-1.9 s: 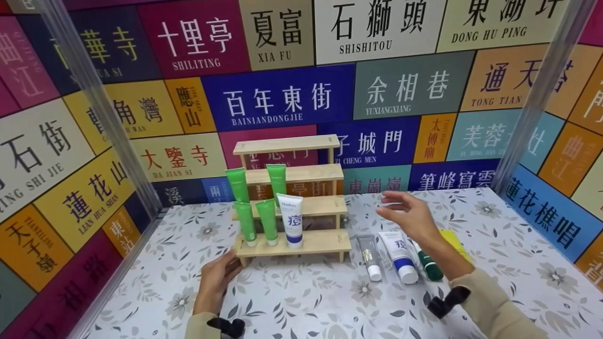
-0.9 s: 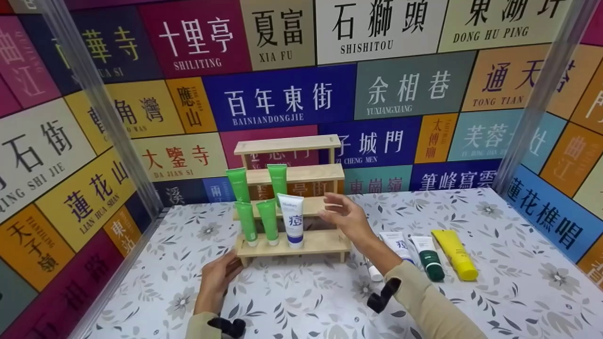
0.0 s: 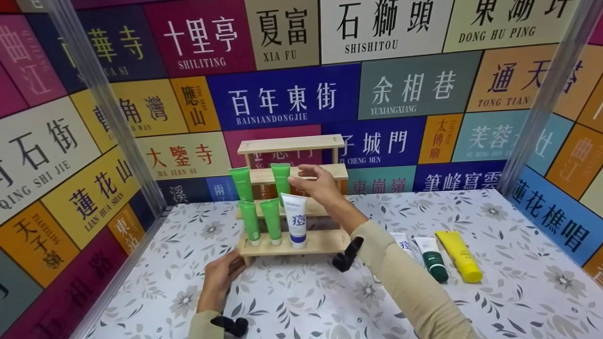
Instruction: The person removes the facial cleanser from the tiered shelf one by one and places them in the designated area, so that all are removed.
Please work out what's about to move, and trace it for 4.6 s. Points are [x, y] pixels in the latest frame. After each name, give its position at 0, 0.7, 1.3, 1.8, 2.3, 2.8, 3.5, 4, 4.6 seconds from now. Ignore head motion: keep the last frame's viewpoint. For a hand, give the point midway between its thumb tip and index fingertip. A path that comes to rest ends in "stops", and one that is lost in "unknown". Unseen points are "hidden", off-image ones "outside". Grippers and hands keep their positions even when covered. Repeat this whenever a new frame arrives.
light green tube with white cap: [283, 182] [281, 182] [292, 174] [319, 170] [345, 196] [387, 219] [442, 226] [484, 227] [493, 248]
right hand: [301, 168] [290, 167] [300, 163] [326, 154] [353, 177] [394, 199] [452, 204] [494, 209] [503, 225]

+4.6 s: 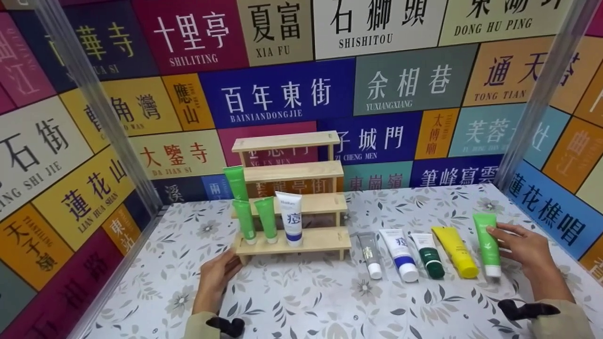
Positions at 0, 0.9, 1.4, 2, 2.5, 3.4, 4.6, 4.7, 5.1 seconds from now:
right hand: [499, 220] [487, 227] [490, 228] [469, 201] [420, 172] [323, 158] [252, 163] [250, 163] [245, 166]

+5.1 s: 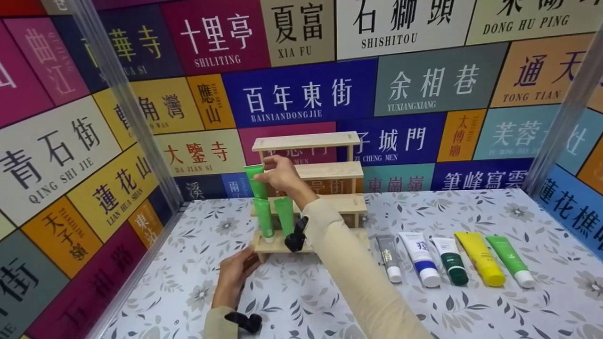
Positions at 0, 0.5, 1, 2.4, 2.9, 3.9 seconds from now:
light green tube with white cap: [257, 183] [257, 183] [257, 179] [350, 169] [383, 190] [481, 224]
right hand: [265, 165] [264, 171] [262, 165] [358, 150] [395, 170] [499, 204]

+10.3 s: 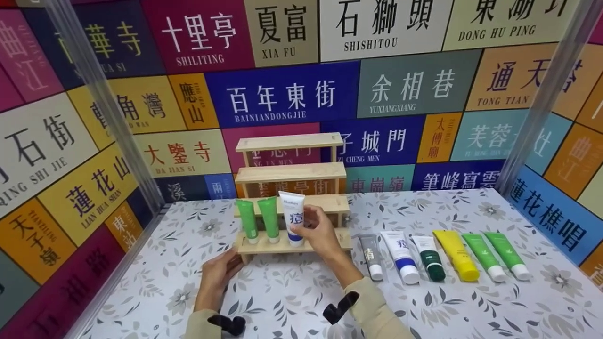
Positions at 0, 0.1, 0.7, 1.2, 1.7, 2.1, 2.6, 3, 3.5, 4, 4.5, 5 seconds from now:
white tube with blue band and Chinese character: [295, 218] [294, 218] [294, 218] [296, 215] [316, 191] [342, 194] [391, 205] [430, 215] [474, 220] [526, 221] [539, 239] [532, 246]
right hand: [303, 212] [302, 214] [300, 218] [301, 217] [319, 196] [346, 198] [397, 209] [436, 217] [480, 221] [530, 224] [555, 241] [550, 247]

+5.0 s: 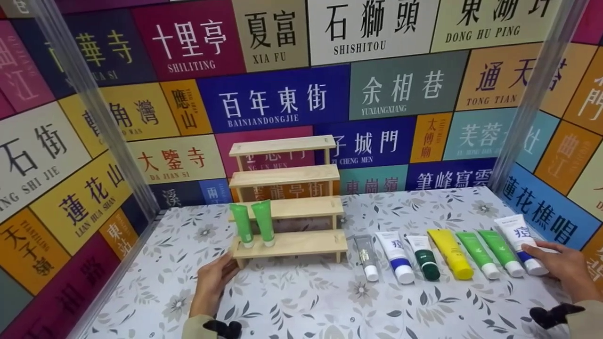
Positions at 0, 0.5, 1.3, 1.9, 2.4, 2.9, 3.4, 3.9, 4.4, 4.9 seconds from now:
right hand: [542, 243] [538, 242] [507, 206] [424, 198] [360, 211] [319, 222] [291, 226] [278, 225] [273, 225] [271, 225]

